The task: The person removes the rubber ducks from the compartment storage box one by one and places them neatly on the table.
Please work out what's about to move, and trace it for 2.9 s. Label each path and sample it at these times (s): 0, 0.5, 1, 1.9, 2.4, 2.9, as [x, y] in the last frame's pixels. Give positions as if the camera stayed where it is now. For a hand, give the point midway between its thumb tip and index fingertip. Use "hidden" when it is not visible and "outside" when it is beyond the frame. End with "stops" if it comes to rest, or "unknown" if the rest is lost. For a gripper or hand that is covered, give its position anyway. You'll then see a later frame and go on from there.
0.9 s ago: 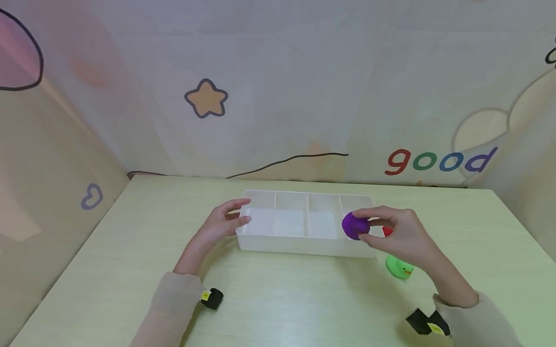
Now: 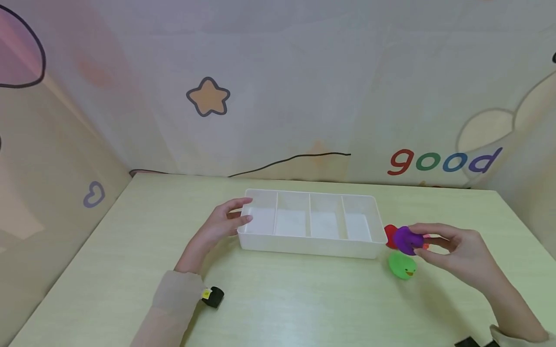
purple rubber duck: [407, 240] [426, 248] [431, 257] [428, 266] stops
right hand: [407, 237] [422, 245] [427, 253] [423, 260] stops

